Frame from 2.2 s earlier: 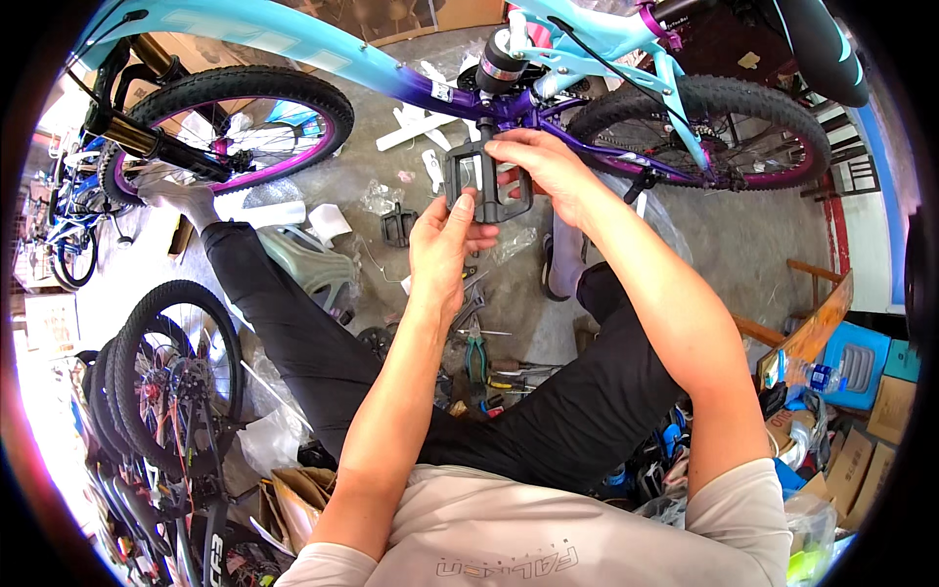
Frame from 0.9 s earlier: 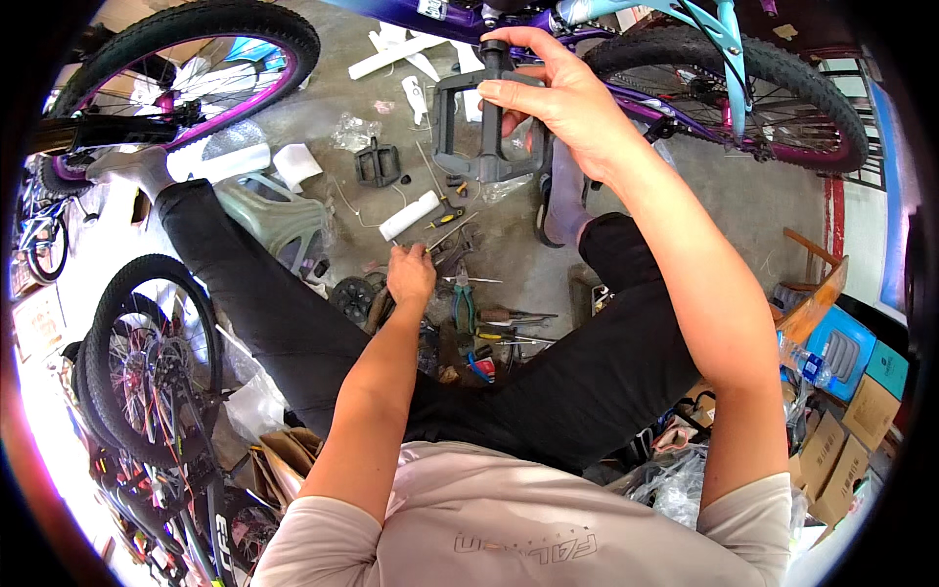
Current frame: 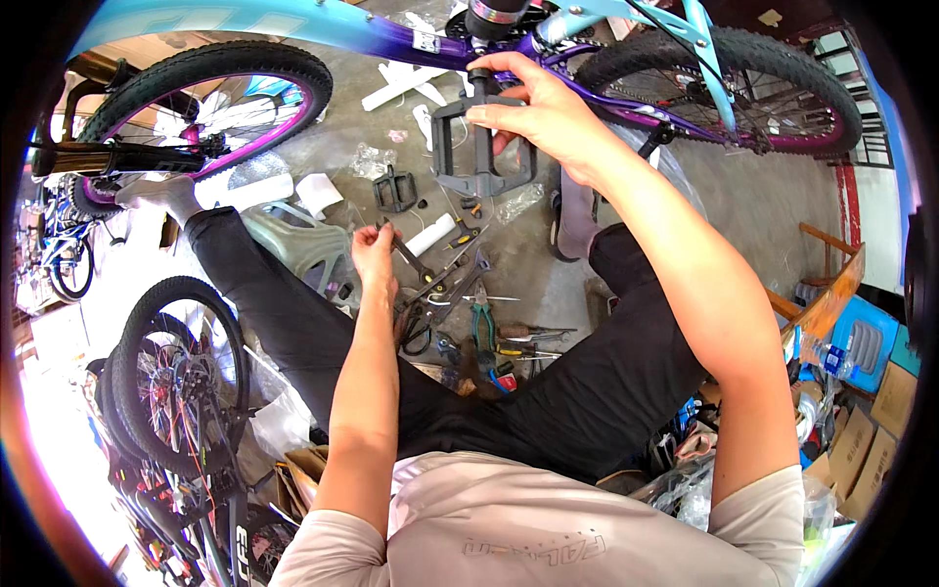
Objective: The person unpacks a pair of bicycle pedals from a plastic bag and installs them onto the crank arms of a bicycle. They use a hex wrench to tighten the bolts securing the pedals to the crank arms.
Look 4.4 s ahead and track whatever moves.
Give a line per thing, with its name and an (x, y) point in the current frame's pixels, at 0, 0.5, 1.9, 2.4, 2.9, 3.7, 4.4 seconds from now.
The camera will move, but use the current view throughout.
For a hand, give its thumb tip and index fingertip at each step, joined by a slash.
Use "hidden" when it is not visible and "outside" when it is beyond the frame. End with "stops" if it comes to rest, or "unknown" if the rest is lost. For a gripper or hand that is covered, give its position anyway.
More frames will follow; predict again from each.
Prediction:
flat dark metal wrench: (406, 255) (378, 235) (421, 84) (428, 81) (413, 83) (430, 120) (429, 114)
left hand: (386, 223)/(380, 228) (393, 245)/(398, 251) (423, 70)/(429, 66) (432, 65)/(437, 69) (408, 69)/(418, 70) (398, 115)/(429, 120) (405, 113)/(441, 113)

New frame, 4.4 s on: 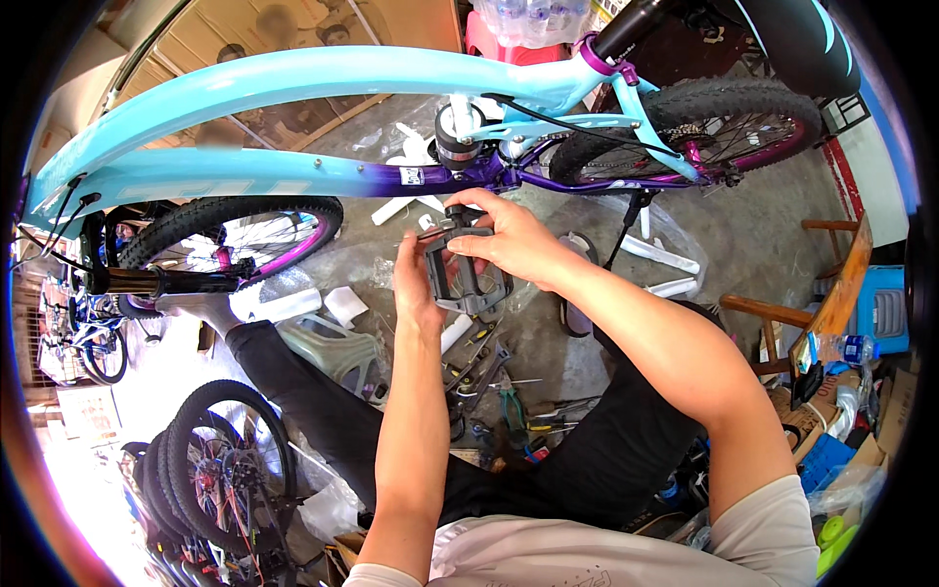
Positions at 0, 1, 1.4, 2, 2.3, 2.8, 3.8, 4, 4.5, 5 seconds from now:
flat dark metal wrench: (431, 232) (435, 230) (411, 215) (408, 236) (410, 219) (431, 239) (437, 228) (429, 240) (408, 227) (423, 235)
left hand: (411, 234)/(441, 229) (417, 232)/(451, 228) (394, 205)/(404, 211) (382, 235)/(412, 228) (393, 211)/(404, 219) (408, 244)/(441, 232) (419, 230)/(452, 229) (396, 236)/(427, 230) (382, 218)/(399, 219) (401, 233)/(436, 228)

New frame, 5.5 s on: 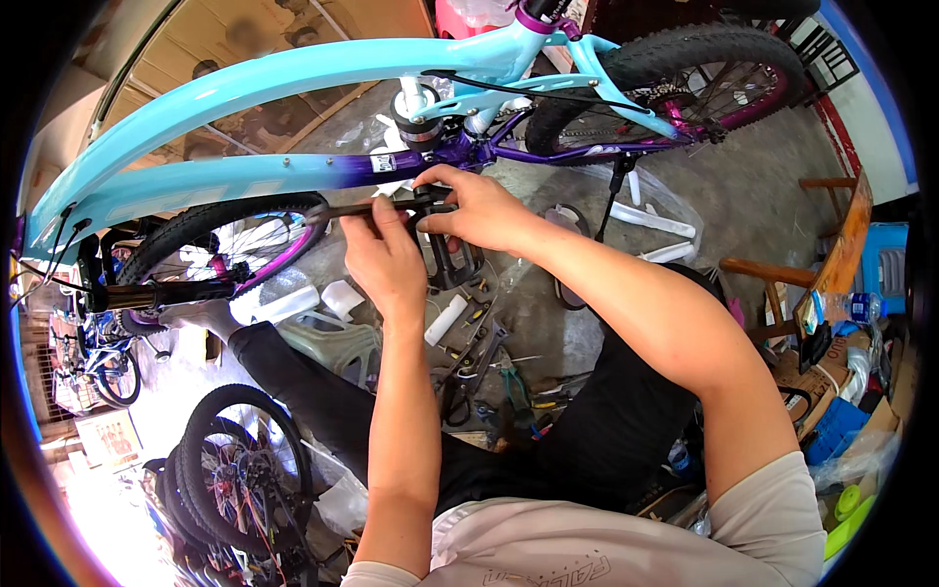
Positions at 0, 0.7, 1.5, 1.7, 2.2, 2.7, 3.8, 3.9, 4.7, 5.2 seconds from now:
flat dark metal wrench: (370, 208) (341, 217) (374, 216) (369, 219) (390, 224) hidden (443, 190) (440, 192) (454, 191) (463, 192)
left hand: (375, 198)/(378, 205) (330, 205)/(340, 207) (381, 200)/(368, 193) (337, 218)/(325, 213) (359, 229)/(361, 228) (428, 227)/(449, 220) (421, 226)/(382, 194) (416, 217)/(373, 186) (428, 233)/(451, 222) (525, 202)/(559, 202)
right hand: (422, 230)/(417, 192) (424, 230)/(420, 190) (423, 231)/(418, 193) (422, 226)/(422, 187) (415, 190)/(430, 186) (466, 187)/(465, 180) (432, 142)/(445, 170) (424, 145)/(432, 171) (484, 203)/(484, 189) (489, 193)/(497, 176)

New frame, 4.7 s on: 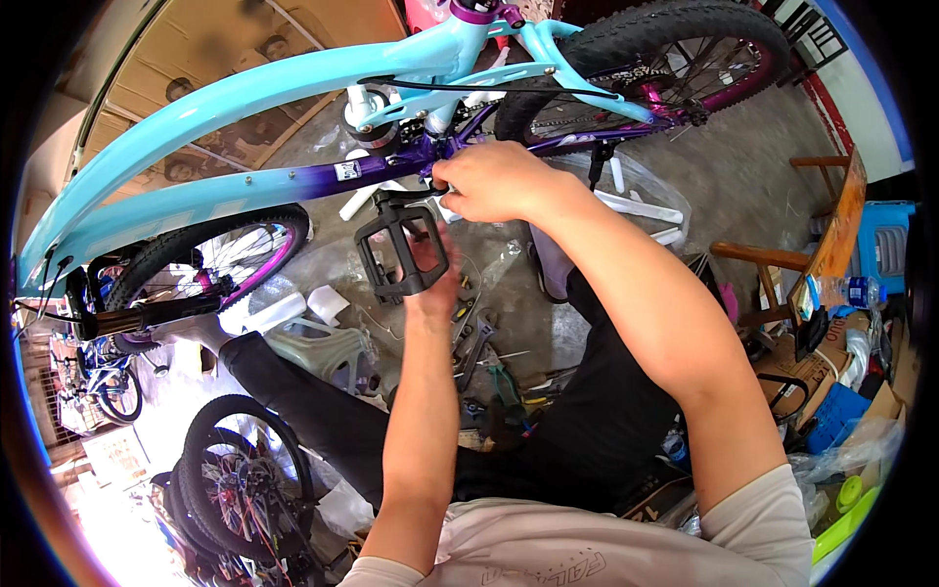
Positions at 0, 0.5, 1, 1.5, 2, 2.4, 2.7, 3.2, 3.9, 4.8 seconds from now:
flat dark metal wrench: (421, 194) (425, 196) (346, 227) (415, 194) (411, 193) (336, 206) (314, 193) (352, 225) hidden hidden
left hand: (403, 236)/(425, 224) (489, 202)/(526, 199) (312, 232)/(277, 216) (370, 243)/(386, 234) (466, 164)/(506, 150) (360, 231)/(306, 212) (317, 200)/(298, 194) (317, 231)/(316, 227) (459, 174)/(490, 161) (333, 187)/(382, 141)
right hand: (451, 204)/(452, 189) (451, 195)/(461, 176) (328, 178)/(341, 201) (434, 182)/(442, 171) (436, 196)/(443, 176) (318, 202)/(359, 194) (319, 179)/(344, 191) (386, 174)/(402, 170) (422, 191)/(432, 183) (367, 193)/(374, 175)

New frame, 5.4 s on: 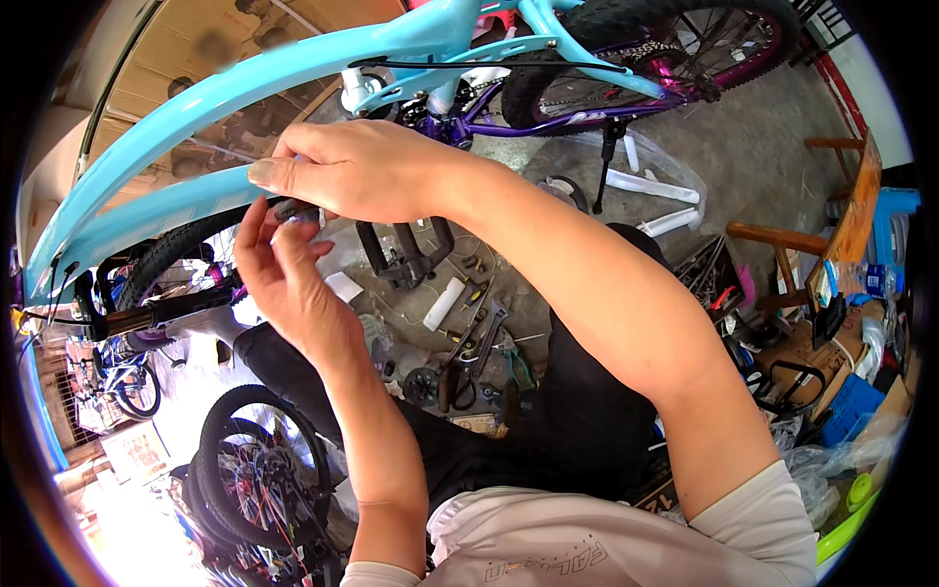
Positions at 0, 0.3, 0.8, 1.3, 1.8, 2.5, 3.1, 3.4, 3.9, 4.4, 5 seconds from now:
black bicycle pedal: (405, 247) (405, 247) (405, 247) (403, 242) (407, 240) (400, 233) (394, 227) stops
flat dark metal wrench: (298, 208) (332, 202) (326, 206) (329, 208) (348, 195) (433, 180) (485, 174) (422, 175) (417, 178) hidden hidden
left hand: (269, 224)/(270, 204) (281, 196)/(292, 197) (267, 205)/(277, 200) (262, 217)/(281, 201) (317, 189)/(327, 182) (472, 146)/(445, 145) (455, 182)/(450, 180) (447, 208)/(436, 202) (441, 228)/(428, 210) (449, 239)/(442, 208) (499, 258)/(505, 256)
right hand: (261, 188)/(301, 180) (279, 144)/(312, 153) (347, 135)/(374, 137) (423, 224)/(438, 191) (429, 232)/(447, 197) (438, 231)/(455, 216) (514, 177)/(531, 154) (498, 175)/(501, 148) (436, 195)/(438, 196) (414, 194)/(418, 181) (426, 183)/(421, 175)

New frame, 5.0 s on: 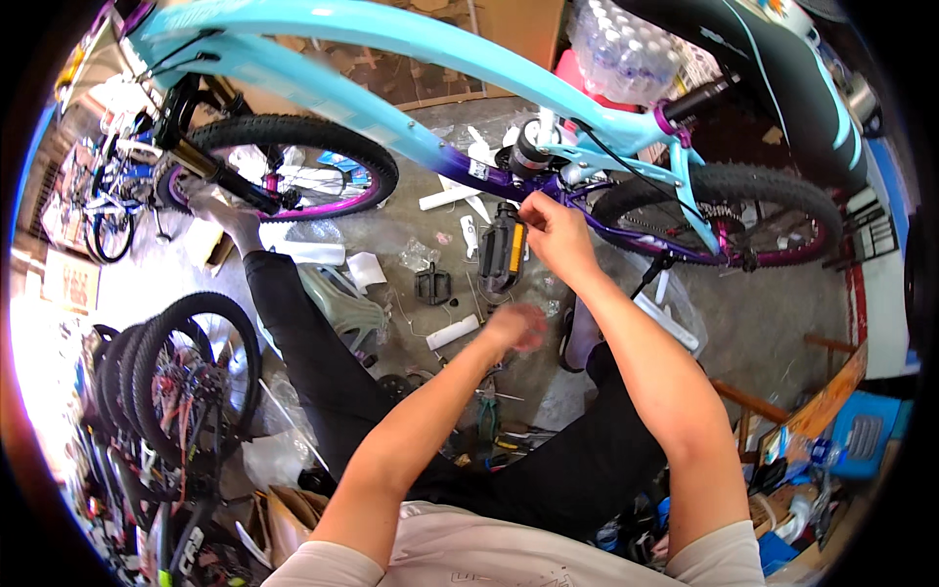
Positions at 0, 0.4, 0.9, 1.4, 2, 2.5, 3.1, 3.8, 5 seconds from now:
flat dark metal wrench: hidden hidden (506, 181) (568, 215) (535, 224) (560, 218) (555, 227) (534, 214) (528, 247)
left hand: (534, 316)/(537, 318) (487, 237)/(495, 233) (490, 189)/(458, 154) (530, 293)/(542, 294) (486, 241)/(497, 238) (513, 209)/(490, 150) (559, 262)/(591, 269) (445, 193)/(433, 134) (522, 253)/(545, 251)
right hand: (527, 227)/(528, 219) (535, 232)/(538, 221) (509, 212)/(509, 176) (583, 223)/(581, 211) (550, 231)/(546, 225) (525, 226)/(528, 212) (579, 240)/(574, 225) (534, 224)/(527, 202) (546, 256)/(541, 247)

